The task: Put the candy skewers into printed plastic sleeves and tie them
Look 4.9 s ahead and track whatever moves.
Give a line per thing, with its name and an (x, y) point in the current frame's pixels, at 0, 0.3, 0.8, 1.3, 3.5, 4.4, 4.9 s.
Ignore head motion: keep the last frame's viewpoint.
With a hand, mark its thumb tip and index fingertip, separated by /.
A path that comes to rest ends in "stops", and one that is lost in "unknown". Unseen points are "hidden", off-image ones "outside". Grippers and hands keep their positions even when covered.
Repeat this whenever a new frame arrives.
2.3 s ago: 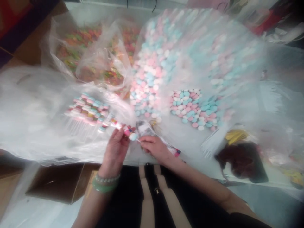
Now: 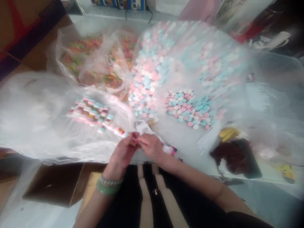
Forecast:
pastel candy skewer: (123, 133) (122, 134) (139, 131) (134, 127) (143, 166) (118, 160) hidden
printed clear plastic sleeve: (121, 131) (121, 133) (139, 130) (134, 126) (146, 170) (117, 160) hidden
gold twist tie: hidden hidden hidden (155, 125) hidden (126, 155) hidden
left hand: (133, 133)/(135, 135) (136, 132)/(140, 133) (144, 141)/(144, 150) (133, 136)/(132, 140) (134, 157)/(130, 158) (123, 165)/(127, 156) unknown
right hand: (138, 141)/(135, 145) (135, 141)/(133, 145) (137, 140)/(138, 136) (159, 126)/(157, 127) (137, 156)/(142, 161) (118, 158)/(124, 161) (158, 141)/(157, 137)

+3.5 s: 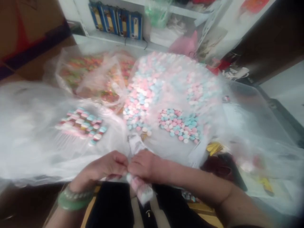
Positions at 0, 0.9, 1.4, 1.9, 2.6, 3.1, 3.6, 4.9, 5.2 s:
pastel candy skewer: (136, 184) (109, 177) hidden hidden hidden hidden hidden hidden hidden
printed clear plastic sleeve: (140, 188) (109, 178) hidden hidden hidden hidden hidden hidden hidden
pastel candy skewer: (98, 136) (98, 136) (98, 136) (98, 136) (98, 136) (105, 138) (122, 150) stops
printed clear plastic sleeve: hidden hidden (140, 151) (146, 158) (107, 166) (102, 161) (97, 155) (103, 153) (104, 153)
left hand: (128, 174)/(123, 175) (114, 183)/(120, 172) unknown
right hand: (130, 173)/(135, 177) (110, 175)/(116, 178) (151, 155)/(151, 152) (152, 148)/(152, 150) (100, 149)/(99, 151) (106, 155)/(105, 157) (132, 160)/(133, 163) (136, 160)/(132, 164) (136, 158)/(134, 163)

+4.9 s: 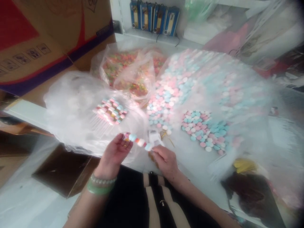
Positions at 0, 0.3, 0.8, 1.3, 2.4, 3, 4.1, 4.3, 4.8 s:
printed clear plastic sleeve: (126, 139) (127, 139) (129, 138) (128, 136) (127, 135) (129, 135) (125, 133) (124, 133) (129, 134)
left hand: (123, 136)/(123, 134) (124, 135)/(124, 134) (129, 135)/(131, 136) (132, 136)/(135, 137) (131, 136)/(134, 137) (133, 136)/(135, 138) (129, 134)/(131, 130) (129, 131)/(132, 132) (131, 132)/(136, 133)
right hand: (156, 152)/(151, 155) (156, 151)/(152, 154) (152, 155)/(150, 158) (149, 155)/(148, 158) (149, 154)/(149, 154) (150, 154)/(151, 154) (148, 153)/(147, 155) (148, 153)/(147, 155) (150, 156)/(147, 156)

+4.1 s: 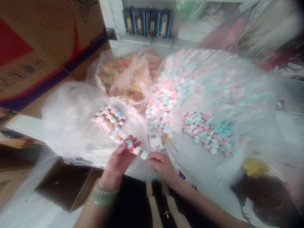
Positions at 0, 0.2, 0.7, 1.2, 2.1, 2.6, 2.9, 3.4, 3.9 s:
printed clear plastic sleeve: (123, 141) (123, 140) (129, 141) (129, 139) (134, 140) (131, 140) (129, 138) (132, 137) (128, 138)
left hand: (128, 141)/(130, 137) (127, 139)/(131, 139) (130, 139)/(135, 140) (133, 139)/(135, 136) (139, 140)/(139, 139) (139, 141)/(140, 141) (137, 139)/(139, 139) (140, 140)/(142, 141) (131, 136)/(134, 135)

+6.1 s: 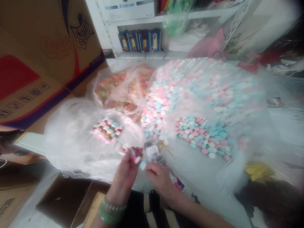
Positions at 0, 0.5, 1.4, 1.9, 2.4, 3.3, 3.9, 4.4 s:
left hand: (130, 151)/(134, 149) (129, 148)/(133, 149) (128, 146)/(131, 147) (130, 147)/(135, 148) (131, 148)/(134, 150) (130, 147)/(138, 150) (134, 153)/(138, 154) (131, 150)/(133, 150)
right hand: (148, 171)/(149, 177) (149, 170)/(150, 172) (148, 175)/(148, 175) (148, 172)/(148, 173) (148, 169)/(149, 171) (148, 167)/(148, 172) stops

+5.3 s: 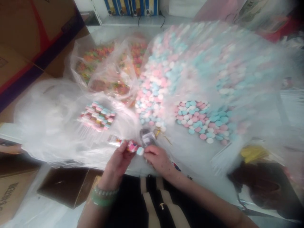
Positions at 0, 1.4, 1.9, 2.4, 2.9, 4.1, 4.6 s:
pastel candy skewer: (133, 148) (122, 142) (115, 155) (121, 148) (121, 143) (116, 147) (114, 144)
printed clear plastic sleeve: (122, 142) (116, 142) (108, 151) (112, 150) (110, 144) (104, 141) (104, 140)
left hand: (126, 141)/(130, 141) (112, 135)/(122, 135) (99, 142)/(106, 141) (108, 140)/(111, 146) (113, 139)/(115, 142) (109, 138)/(118, 141) (111, 139)/(115, 134)
right hand: (145, 155)/(145, 159) (136, 159)/(139, 159) (130, 171)/(134, 171) (138, 158)/(136, 147) (129, 148)/(128, 147) (131, 161)/(127, 165) (132, 157)/(128, 159)

